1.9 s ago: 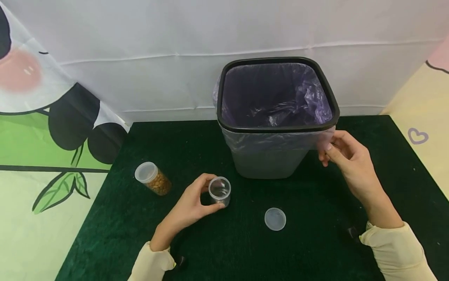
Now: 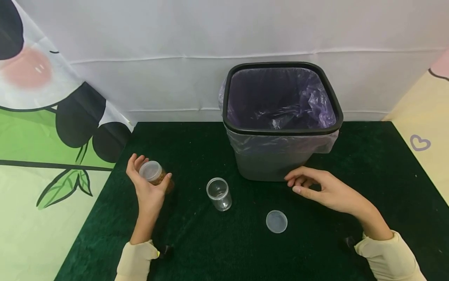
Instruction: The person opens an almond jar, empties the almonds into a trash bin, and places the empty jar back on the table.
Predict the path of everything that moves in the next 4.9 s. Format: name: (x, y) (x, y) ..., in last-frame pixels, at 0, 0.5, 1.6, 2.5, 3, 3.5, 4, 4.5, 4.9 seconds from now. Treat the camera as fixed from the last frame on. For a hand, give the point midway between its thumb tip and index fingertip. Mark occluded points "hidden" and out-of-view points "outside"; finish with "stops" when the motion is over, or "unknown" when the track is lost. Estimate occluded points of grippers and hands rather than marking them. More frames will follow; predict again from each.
lidded clear jar of almonds: (156, 176) (158, 172) (206, 170) (255, 185) (259, 189) (263, 193) (265, 209) (266, 214) (268, 219)
left hand: (148, 163) (158, 168) (207, 167) (252, 180) (257, 184) (260, 191) (263, 209) (264, 216) (267, 222)
right hand: (284, 183) (278, 187) (263, 182) (261, 180) (260, 183) (264, 186) (270, 203) (272, 210) (274, 213)

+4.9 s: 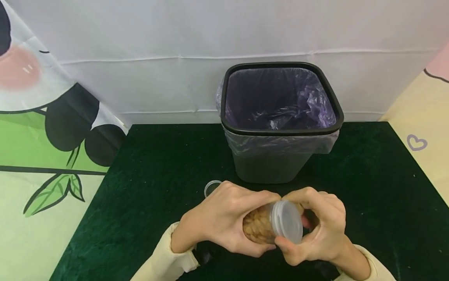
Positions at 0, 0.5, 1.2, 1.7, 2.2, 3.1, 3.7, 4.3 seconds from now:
lidded clear jar of almonds: (270, 222) (272, 219) (277, 210) (279, 215) (281, 223) (261, 191) (261, 191) (259, 188)
left hand: (268, 225) (270, 216) (272, 200) (274, 206) (278, 218) (256, 186) (257, 186) (254, 184)
right hand: (276, 216) (280, 212) (282, 195) (283, 201) (284, 215) (265, 186) (267, 194) (268, 201)

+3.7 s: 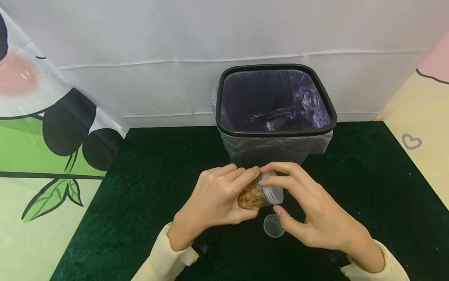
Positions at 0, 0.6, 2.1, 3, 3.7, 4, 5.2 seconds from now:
right hand: (263, 195) (264, 202) (262, 189) (260, 186) (260, 190) (262, 186) (259, 188)

